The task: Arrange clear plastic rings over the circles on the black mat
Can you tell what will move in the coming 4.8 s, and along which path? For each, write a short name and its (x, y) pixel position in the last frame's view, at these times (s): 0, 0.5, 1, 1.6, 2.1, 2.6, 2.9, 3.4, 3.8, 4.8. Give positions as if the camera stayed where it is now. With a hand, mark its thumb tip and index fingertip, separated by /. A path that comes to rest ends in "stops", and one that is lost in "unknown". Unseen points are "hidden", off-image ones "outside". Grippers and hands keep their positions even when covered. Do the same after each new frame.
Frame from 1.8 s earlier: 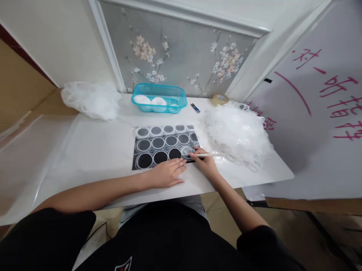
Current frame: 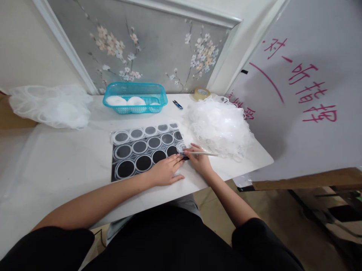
white stick-shaped craft tool: (201, 153) (243, 106) (195, 125) (136, 148) (137, 160) (160, 149) (157, 149) (155, 151) (168, 133) (184, 132)
clear plastic ring: (182, 149) (236, 89) hidden hidden hidden hidden hidden hidden hidden hidden
left hand: (184, 178)/(184, 161) (182, 180)/(183, 162) (178, 184)/(181, 167) (129, 189)/(130, 173) (130, 188)/(129, 172) (127, 184)/(129, 169) (129, 187)/(133, 168) (130, 186)/(134, 167) (133, 186)/(134, 166) (156, 171)/(156, 158)
right hand: (186, 153)/(184, 154) (230, 101)/(226, 101) unknown

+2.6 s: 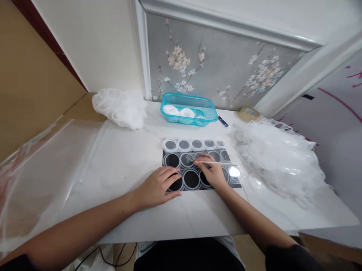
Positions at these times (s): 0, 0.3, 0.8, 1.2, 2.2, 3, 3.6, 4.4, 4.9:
white stick-shaped craft tool: (217, 163) (211, 163) (209, 165) (229, 148) (243, 150) (233, 159) (223, 155) (255, 154) (233, 157)
translucent sheet of joined plastic rings: (197, 160) (197, 160) (197, 160) (198, 163) (209, 161) (206, 158) stops
left hand: (181, 194)/(181, 177) (182, 197)/(182, 176) (181, 196)/(182, 175) (184, 196)/(183, 174) (210, 187)/(207, 172) (207, 189)/(205, 171) (207, 189)/(205, 172) (205, 189)/(204, 173) (220, 183)/(217, 168)
right hand: (198, 160)/(194, 160) (190, 164)/(188, 164) (191, 165)/(187, 165) (215, 138)/(209, 136) (228, 147)/(221, 148) (218, 153)/(213, 152) (207, 158)/(204, 159) (238, 145)/(232, 143) (221, 156)/(216, 157)

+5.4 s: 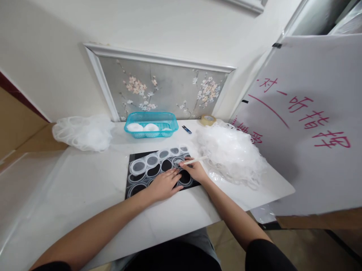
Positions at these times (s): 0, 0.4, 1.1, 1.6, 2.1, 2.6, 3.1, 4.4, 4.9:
white stick-shaped craft tool: (192, 160) (187, 173) (201, 155) (196, 164) (225, 140) (213, 138) (184, 140) (151, 165) (152, 164)
translucent sheet of joined plastic rings: (159, 166) (159, 166) (159, 166) (159, 166) (159, 166) (162, 175) (161, 175) (161, 162) (161, 162)
left hand: (182, 188)/(181, 176) (180, 187)/(181, 176) (179, 183)/(181, 175) (180, 182)/(181, 175) (179, 183)/(180, 175) (144, 160)/(140, 155) (130, 158)/(127, 161) outside/(182, 266) unknown
right hand: (180, 164)/(178, 166) (184, 166)/(178, 163) (190, 158)/(188, 160) (190, 160)/(186, 161) (222, 140)/(220, 140) (205, 136)/(204, 138) (185, 151)/(191, 156) (135, 176)/(137, 177) unknown

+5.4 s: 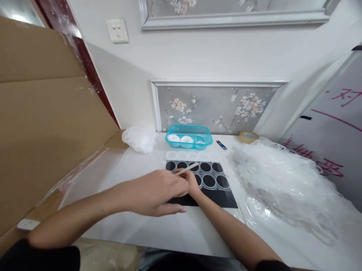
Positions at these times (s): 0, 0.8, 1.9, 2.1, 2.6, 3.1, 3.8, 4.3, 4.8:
white stick-shaped craft tool: (188, 168) (181, 170) (184, 172) (184, 183) (189, 198) (216, 164) (196, 173) (179, 196) (215, 170)
left hand: (186, 214)/(180, 205) (179, 234)/(190, 227) (175, 220)/(175, 197) (176, 220)/(175, 196) (177, 222)/(174, 204) (179, 212)/(178, 198) (180, 217)/(183, 193) (178, 220)/(179, 191) (182, 210)/(183, 190)
right hand: (174, 174)/(173, 174) (167, 178)/(166, 179) (170, 180)/(171, 179) (172, 185)/(170, 187) (180, 186)/(176, 187) (208, 165)/(206, 162) (182, 178)/(182, 181) (179, 188)/(173, 186) (203, 169)/(200, 172)

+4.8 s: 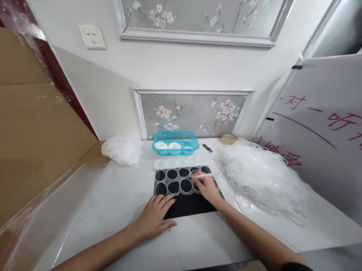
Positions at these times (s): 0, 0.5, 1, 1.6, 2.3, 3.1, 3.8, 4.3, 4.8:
white stick-shaped craft tool: (206, 175) (203, 180) (203, 181) (201, 199) (220, 175) (211, 180) (255, 172) (233, 179) (231, 180)
left hand: (177, 224)/(177, 201) (191, 221)/(189, 202) (192, 221)/(190, 202) (191, 220)/(190, 199) (197, 223)/(195, 207) (207, 212)/(203, 199) (205, 212)/(203, 198) (218, 210)/(212, 192) (217, 210)/(212, 193)
right hand: (194, 176)/(192, 180) (189, 186)/(189, 189) (190, 186)/(189, 189) (190, 194)/(186, 196) (208, 177)/(205, 180) (202, 183)/(201, 187) (237, 164)/(232, 164) (217, 180)/(215, 183) (216, 181)/(215, 185)

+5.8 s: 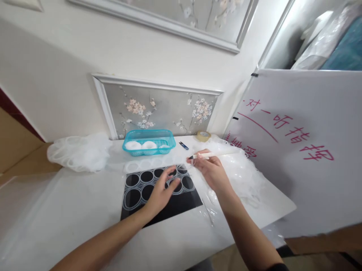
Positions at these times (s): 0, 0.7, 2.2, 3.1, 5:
white stick-shaped craft tool: (210, 154) (188, 135) (186, 142) (193, 140) (167, 145)
clear plastic ring: (182, 169) (172, 147) (161, 154) (154, 148) (148, 146)
left hand: (179, 178)/(178, 168) (157, 142)/(160, 133) (135, 144)/(145, 143) (125, 146)/(139, 140) (152, 145)/(119, 127)
right hand: (199, 154)/(198, 156) (188, 133)/(188, 133) (189, 140)/(189, 143) (192, 135)/(192, 137) (160, 144)/(158, 148)

